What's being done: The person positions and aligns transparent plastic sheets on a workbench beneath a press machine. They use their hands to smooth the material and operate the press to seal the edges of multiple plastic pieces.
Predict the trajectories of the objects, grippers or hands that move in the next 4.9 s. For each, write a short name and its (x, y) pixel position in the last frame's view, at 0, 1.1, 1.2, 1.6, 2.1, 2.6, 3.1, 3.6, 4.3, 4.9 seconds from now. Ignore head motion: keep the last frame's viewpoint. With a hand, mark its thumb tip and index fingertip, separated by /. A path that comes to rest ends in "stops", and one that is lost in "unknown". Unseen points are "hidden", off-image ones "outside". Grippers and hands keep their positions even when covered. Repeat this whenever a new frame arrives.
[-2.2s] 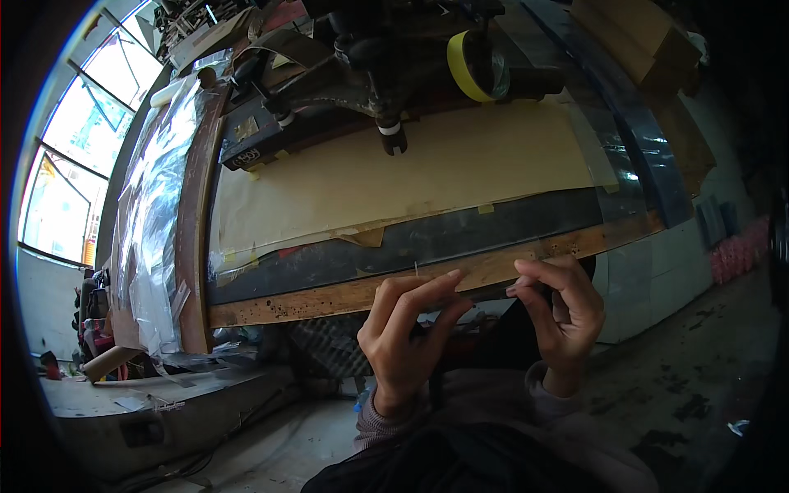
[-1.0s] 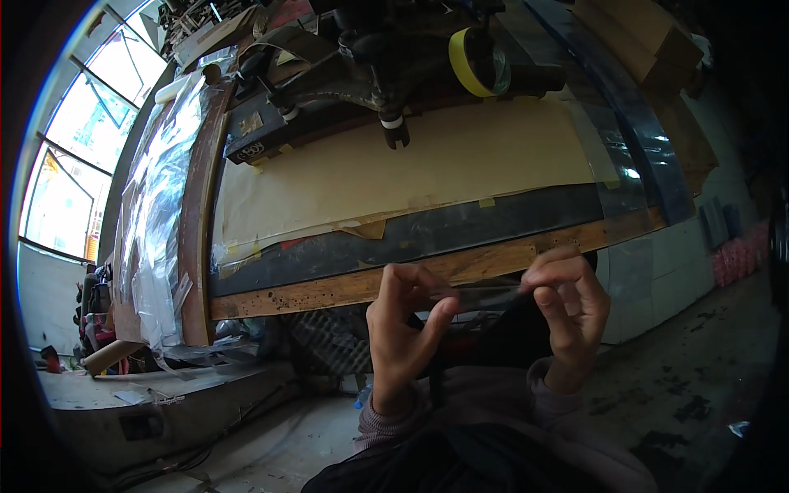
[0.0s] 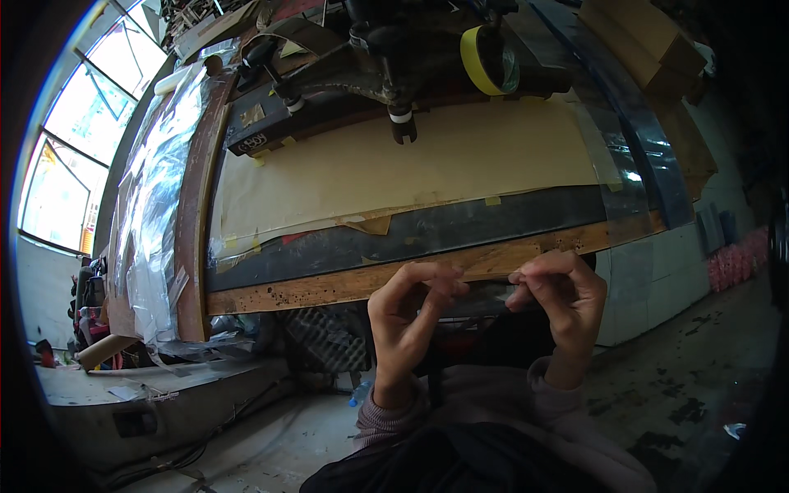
long transparent plastic strip: (486, 293) (485, 298) (488, 302) (494, 305) (486, 305) (475, 182) (476, 158) (468, 165) stops
left hand: (446, 284)/(450, 275) (471, 304)/(438, 310) (474, 306)/(448, 297) (477, 301)/(471, 293) (455, 297)/(459, 287) (417, 149)/(430, 142) (487, 230)/(468, 167) (465, 205)/(452, 152) (454, 183)/(445, 133) (450, 185)/(443, 134)
right hand: (532, 275)/(526, 271) (502, 307)/(511, 287) (509, 295)/(514, 286) (511, 297)/(517, 290) (525, 277)/(513, 279) (526, 146)/(521, 147) (510, 132)/(511, 116) (475, 161)/(485, 139) (478, 153)/(488, 126) (479, 156)/(486, 130)

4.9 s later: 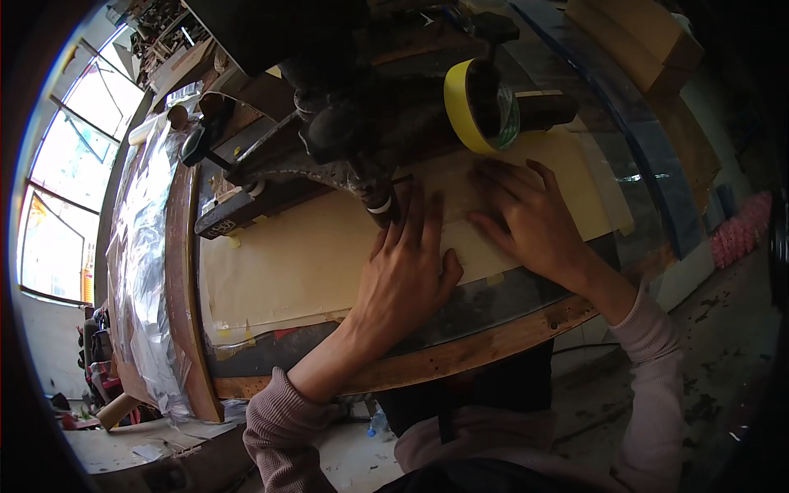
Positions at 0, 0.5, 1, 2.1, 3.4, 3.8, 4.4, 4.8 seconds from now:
long transparent plastic strip: (461, 228) (466, 229) (464, 235) (462, 234) (464, 229) (447, 301) (448, 289) (442, 291)
left hand: (446, 252)/(433, 194) (460, 259)/(448, 202) (469, 266)/(453, 204) (459, 257)/(443, 197) (462, 283)/(456, 224) (460, 357)/(429, 320) (434, 356)/(424, 341) (440, 357)/(427, 348)
right hand: (476, 215)/(482, 180) (479, 209)/(483, 176) (472, 220)/(474, 181) (468, 213)/(478, 183) (470, 216)/(475, 182) (466, 364)/(477, 313) (466, 359)/(469, 319) (466, 369)/(470, 329)

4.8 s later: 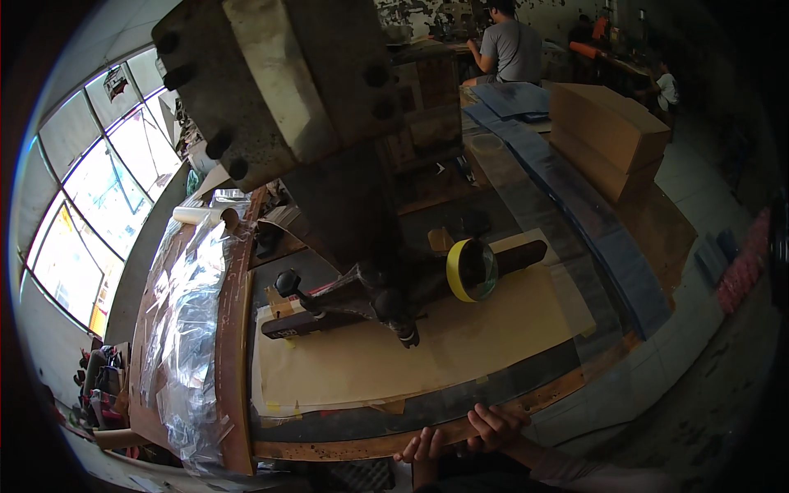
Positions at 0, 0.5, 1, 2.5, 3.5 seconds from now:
left hand: (449, 437)/(438, 430) (454, 436)/(450, 426) (450, 432)/(444, 422) (442, 422)/(435, 404) (442, 420)/(436, 404)
right hand: (468, 442)/(471, 414) (472, 439)/(479, 409) (469, 433)/(473, 405) (465, 416)/(471, 388) (466, 418)/(472, 388)

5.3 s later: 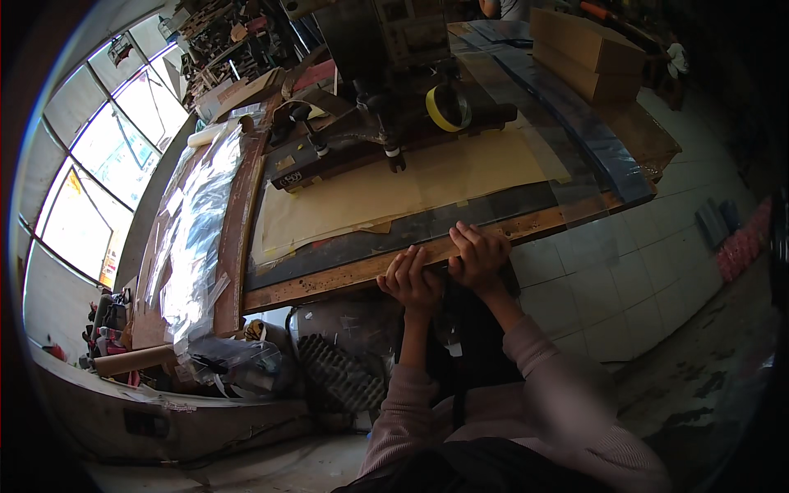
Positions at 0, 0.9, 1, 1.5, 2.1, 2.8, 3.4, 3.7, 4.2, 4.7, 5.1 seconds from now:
long transparent plastic strip: (439, 228) (438, 229) (439, 227) (444, 228) (465, 280) (483, 269) (508, 319) (391, 379) (434, 373) (455, 295) (475, 282)
left hand: (426, 266)/(420, 250) (425, 266)/(420, 250) (426, 266)/(420, 250) (426, 267)/(421, 248) (421, 266)/(417, 252) (455, 246)/(432, 208) (454, 313)/(442, 271) (262, 375)/(256, 345) (274, 380)/(276, 375) (460, 365)/(445, 348) (461, 344)/(463, 334)
right hand: (449, 256)/(453, 230) (449, 256)/(454, 230) (449, 255)/(454, 229) (460, 253)/(460, 233) (491, 319)/(496, 304) (547, 277)/(537, 249) (540, 317)/(529, 313) (499, 404)/(492, 395) (656, 318)/(657, 312) (424, 234)/(418, 215) (444, 247)/(454, 202)

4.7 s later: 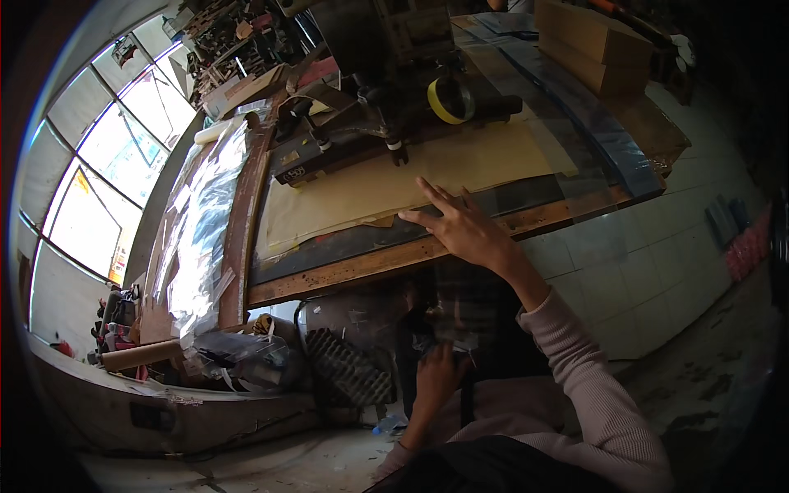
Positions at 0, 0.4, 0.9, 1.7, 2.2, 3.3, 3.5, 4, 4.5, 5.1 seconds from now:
long transparent plastic strip: (459, 290) (478, 277) (451, 229) (446, 221) (441, 224) stops
left hand: (465, 361)/(451, 343) (465, 340)/(466, 330) (420, 205)/(417, 196) (423, 208)/(419, 205) stops
right hand: (426, 229)/(420, 210) (447, 242)/(457, 196) (438, 231)/(450, 193) (442, 223)/(454, 187) (436, 219)/(447, 182) (429, 213)/(444, 177) (430, 211)/(444, 176) stops

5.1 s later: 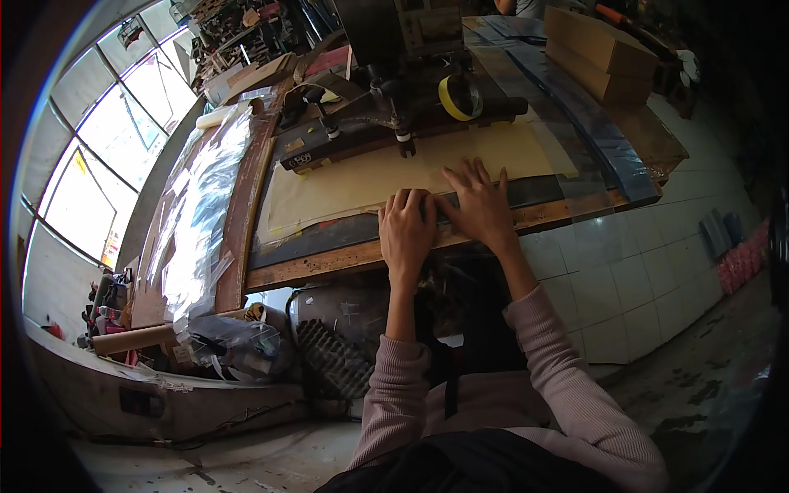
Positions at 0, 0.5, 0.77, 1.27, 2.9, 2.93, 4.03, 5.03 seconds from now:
long transparent plastic strip: (444, 212) (444, 212) (443, 214) (445, 214) (446, 211) (446, 211) (454, 209) (452, 154)
right hand: (436, 197)/(451, 167) (436, 197)/(451, 167) (435, 198)/(450, 167) (436, 197)/(451, 167) (437, 198)/(450, 167) (436, 198)/(450, 167) (471, 212)/(473, 197) (470, 132)/(473, 114)

